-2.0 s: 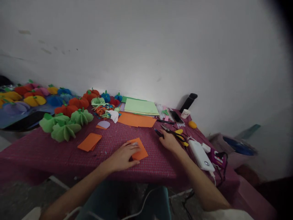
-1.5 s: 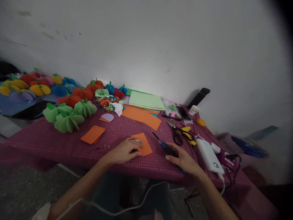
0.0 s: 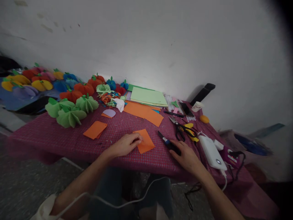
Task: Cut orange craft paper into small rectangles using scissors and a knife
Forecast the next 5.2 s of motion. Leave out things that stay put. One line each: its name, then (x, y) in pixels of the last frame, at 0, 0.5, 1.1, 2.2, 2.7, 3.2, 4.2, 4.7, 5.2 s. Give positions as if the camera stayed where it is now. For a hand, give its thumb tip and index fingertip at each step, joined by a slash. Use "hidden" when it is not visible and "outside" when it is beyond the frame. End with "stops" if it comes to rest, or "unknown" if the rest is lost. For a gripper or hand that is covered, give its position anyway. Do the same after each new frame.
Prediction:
blue and black utility knife: (171, 145) (165, 165) (173, 160) (168, 151) (167, 148) (169, 147) (165, 141) (163, 138) (168, 141)
left hand: (141, 141)/(143, 143) (142, 142)/(143, 144) (150, 151)/(151, 137) unknown
right hand: (173, 152)/(171, 142) (169, 171)/(160, 157) (169, 165)/(162, 152) (169, 160)/(163, 149) (167, 159)/(161, 147) (170, 157)/(163, 146) (166, 151)/(160, 142) stops

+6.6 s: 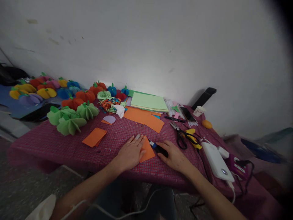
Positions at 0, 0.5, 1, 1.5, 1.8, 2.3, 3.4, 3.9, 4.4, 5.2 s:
blue and black utility knife: (159, 149) (160, 148) (160, 147) (170, 137) (174, 134) stops
orange paper rectangle: (146, 150) (146, 150) (147, 150) (146, 150) (144, 149) (144, 150) (144, 146) (148, 130) (142, 117) (149, 128)
orange paper rectangle: hidden hidden hidden hidden hidden hidden hidden (144, 138) (152, 136) (150, 134)
left hand: (145, 151)/(146, 138) (144, 151)/(146, 138) (145, 150)/(147, 138) (142, 147)/(144, 134) (133, 140)/(136, 129) (136, 146)/(138, 150) (133, 139)/(132, 129) (145, 127)/(144, 129) (138, 115)/(138, 120) (145, 125)/(148, 125)
right hand: (160, 154)/(156, 144) (162, 154)/(158, 144) (162, 151)/(158, 142) (171, 141)/(171, 135) (165, 138)/(164, 133) (146, 136)/(145, 136) (144, 138)/(145, 139) (154, 126)/(150, 122) (154, 127)/(153, 124) (153, 127)/(149, 126)

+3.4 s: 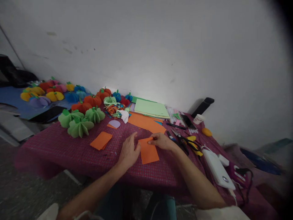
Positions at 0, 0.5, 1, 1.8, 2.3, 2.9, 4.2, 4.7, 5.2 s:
orange paper rectangle: (148, 150) (153, 135) (147, 123) (154, 134) (155, 134) (152, 137) (151, 137) (149, 134) (153, 129)
orange paper rectangle: hidden (151, 142) (157, 141) stops
left hand: (138, 144)/(138, 134) (150, 132)/(148, 135) (143, 121)/(143, 126) (150, 130)/(152, 130) (148, 132)/(151, 133) (151, 131)/(152, 131) (151, 133)/(150, 136) (150, 129)/(150, 133) (148, 128)/(149, 135)
right hand: (148, 143)/(149, 144) (159, 132)/(154, 128) (157, 132)/(156, 130) (157, 133)/(154, 132) (158, 134)/(156, 133) (159, 137)/(154, 137) (154, 135)/(157, 142) (154, 137)/(154, 144) (157, 132)/(157, 138)

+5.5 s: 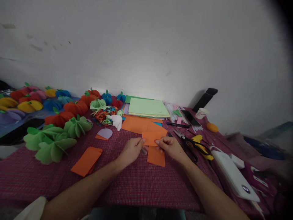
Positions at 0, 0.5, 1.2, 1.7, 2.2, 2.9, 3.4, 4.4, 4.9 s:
orange paper rectangle: (151, 139) (155, 142) (154, 146) (154, 147) (150, 143) (147, 146) (149, 144) (147, 148) (148, 153)
left hand: (146, 139)/(147, 148) (149, 141)/(150, 152) (151, 146)/(152, 148) (153, 147)/(153, 148) (149, 143)/(151, 143) (150, 141)/(153, 143) (141, 132)/(149, 140) (149, 142)/(150, 144) (152, 146)/(151, 149)
right hand: (156, 141)/(159, 149) (155, 146)/(155, 150) (153, 145)/(152, 146) (157, 140)/(161, 145) (154, 148)/(156, 153) (152, 152)/(153, 157) (154, 149)/(154, 154) (150, 154)/(153, 161) (153, 148)/(155, 154)

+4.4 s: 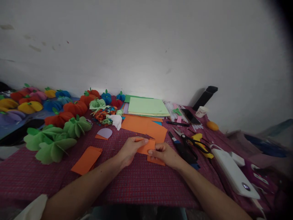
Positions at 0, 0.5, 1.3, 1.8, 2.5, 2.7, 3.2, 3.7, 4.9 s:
orange paper rectangle: (146, 147) (148, 152) (148, 145) (151, 138) (149, 137) (150, 139) (146, 135) (147, 139) (150, 141)
left hand: (149, 141)/(150, 143) (151, 145)/(151, 148) (146, 138)/(144, 144) (138, 130)/(146, 139) (150, 144)/(150, 149) (151, 146)/(150, 149) (148, 141)/(147, 145) (152, 148)/(152, 147) (152, 148)/(151, 152)
right hand: (149, 153)/(152, 160) (152, 147)/(155, 153) (158, 141)/(157, 145) (157, 140)/(159, 145) (154, 145)/(153, 146) (153, 147)/(149, 148) (161, 142)/(161, 145) (154, 146)/(155, 150) (153, 149)/(149, 150)

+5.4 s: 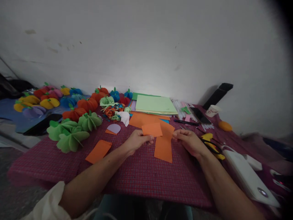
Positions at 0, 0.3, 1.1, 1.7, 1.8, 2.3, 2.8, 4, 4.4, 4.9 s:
orange paper rectangle: (152, 130) (157, 137) (155, 136) (158, 139) (162, 136) (157, 139) (153, 133) (158, 141) stops
left hand: (155, 138)/(155, 141) (159, 145)/(158, 148) (157, 143)/(157, 144) (157, 146)/(157, 149) (155, 143)/(154, 145) (160, 148)/(161, 151) (155, 141)/(155, 144) (159, 150)/(161, 154) (159, 150)/(160, 154) (156, 148)/(158, 154)
right hand: (172, 135)/(172, 138) (160, 144)/(160, 146) (164, 141)/(166, 146) (161, 144)/(162, 150) (163, 142)/(165, 148) (160, 145)/(160, 152) (166, 139)/(167, 145) (160, 150)/(157, 155) (161, 150)/(157, 154) (161, 148)/(160, 153)

